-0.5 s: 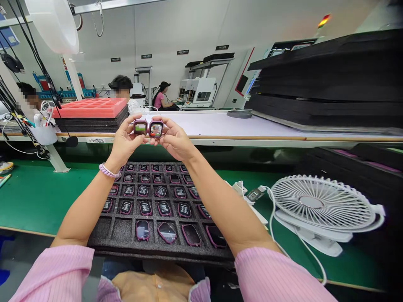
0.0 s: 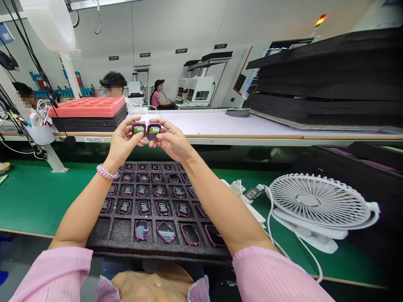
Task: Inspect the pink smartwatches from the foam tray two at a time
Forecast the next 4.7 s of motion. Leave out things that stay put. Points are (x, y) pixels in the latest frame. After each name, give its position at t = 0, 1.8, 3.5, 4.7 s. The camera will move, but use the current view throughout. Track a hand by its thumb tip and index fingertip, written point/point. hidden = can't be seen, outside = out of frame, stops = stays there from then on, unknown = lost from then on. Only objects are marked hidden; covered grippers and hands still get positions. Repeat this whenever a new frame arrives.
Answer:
pink smartwatch: (139, 129) (63, 201) (106, 209) (106, 209)
pink smartwatch: (154, 130) (156, 194) (124, 230) (124, 230)
left hand: (148, 134)/(140, 119) (62, 197)/(60, 187) unknown
right hand: (155, 137)/(150, 122) (160, 190)/(160, 182) unknown

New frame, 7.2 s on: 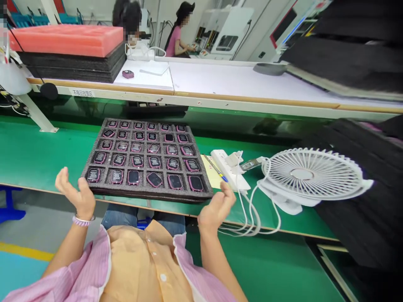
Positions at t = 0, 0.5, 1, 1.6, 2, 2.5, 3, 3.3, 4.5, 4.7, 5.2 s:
pink smartwatch: (133, 177) (137, 176) (141, 131) (140, 120) (137, 125) stops
pink smartwatch: (155, 180) (153, 177) (165, 134) (154, 118) (153, 125) (155, 124) stops
left hand: (88, 174)/(88, 164) (139, 179)/(134, 171) (149, 131)/(144, 123) (146, 122)/(143, 106) (145, 124)/(141, 110) (144, 128)/(142, 112) (144, 126)/(140, 111) (146, 128)/(142, 112) stops
right hand: (214, 187)/(209, 178) (151, 178)/(153, 176) (164, 128)/(163, 128) (158, 118)/(153, 105) (158, 123)/(153, 113) (161, 123)/(155, 112) stops

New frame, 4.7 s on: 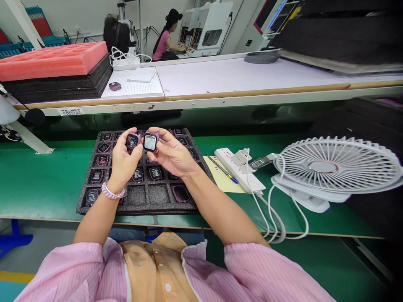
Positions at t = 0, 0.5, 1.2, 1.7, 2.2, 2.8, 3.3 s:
pink smartwatch: (132, 142) (133, 141) (140, 143) (139, 143) (141, 143) stops
pink smartwatch: (150, 142) (151, 141) (155, 140) (158, 140) stops
left hand: (143, 144)/(136, 130) (143, 144)/(136, 129) (140, 137)/(138, 131) (141, 146)/(138, 134) (142, 148)/(140, 133) (144, 148)/(140, 132) (139, 141)/(142, 135)
right hand: (154, 145)/(149, 132) (155, 145)/(149, 130) (157, 135)/(153, 131) (155, 146)/(153, 131) (154, 145)/(153, 132) (155, 149)/(153, 131) (158, 136)/(155, 133)

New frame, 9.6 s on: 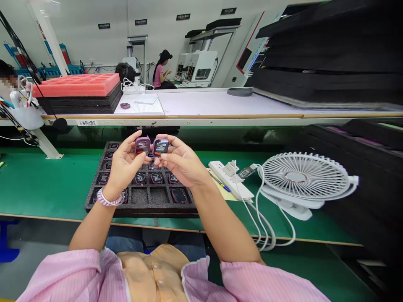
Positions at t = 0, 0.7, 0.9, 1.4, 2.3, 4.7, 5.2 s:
pink smartwatch: (142, 145) (145, 111) (146, 95) (148, 76) (145, 95) (121, 149) (151, 167)
pink smartwatch: (161, 147) (164, 110) (165, 94) (178, 74) (167, 95) (208, 150) (168, 165)
left hand: (148, 152)/(142, 131) (144, 116)/(145, 93) (142, 104)/(146, 77) (145, 91)/(147, 51) (157, 107)/(146, 76) (117, 151)/(117, 135) (156, 177)/(151, 155)
right hand: (159, 156)/(157, 137) (157, 116)/(159, 99) (160, 102)/(160, 83) (188, 50)/(170, 59) (163, 108)/(162, 82) (212, 150)/(194, 144) (167, 174)/(166, 155)

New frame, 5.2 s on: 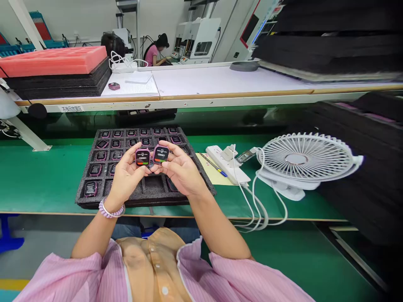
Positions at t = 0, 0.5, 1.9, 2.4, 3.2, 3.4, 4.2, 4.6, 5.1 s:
left hand: (148, 168)/(142, 143) (148, 165)/(143, 147) (150, 166)/(145, 151) (151, 170)/(145, 150) (151, 166)/(145, 151) (150, 166)/(144, 149) (149, 163)/(146, 152) (151, 168)/(146, 147) (148, 158)/(146, 149)
right hand: (160, 164)/(160, 143) (159, 166)/(159, 147) (156, 163)/(157, 152) (155, 169)/(158, 151) (156, 166)/(160, 153) (156, 168)/(160, 152) (159, 160)/(162, 152) (156, 168)/(162, 151) (165, 155)/(160, 150)

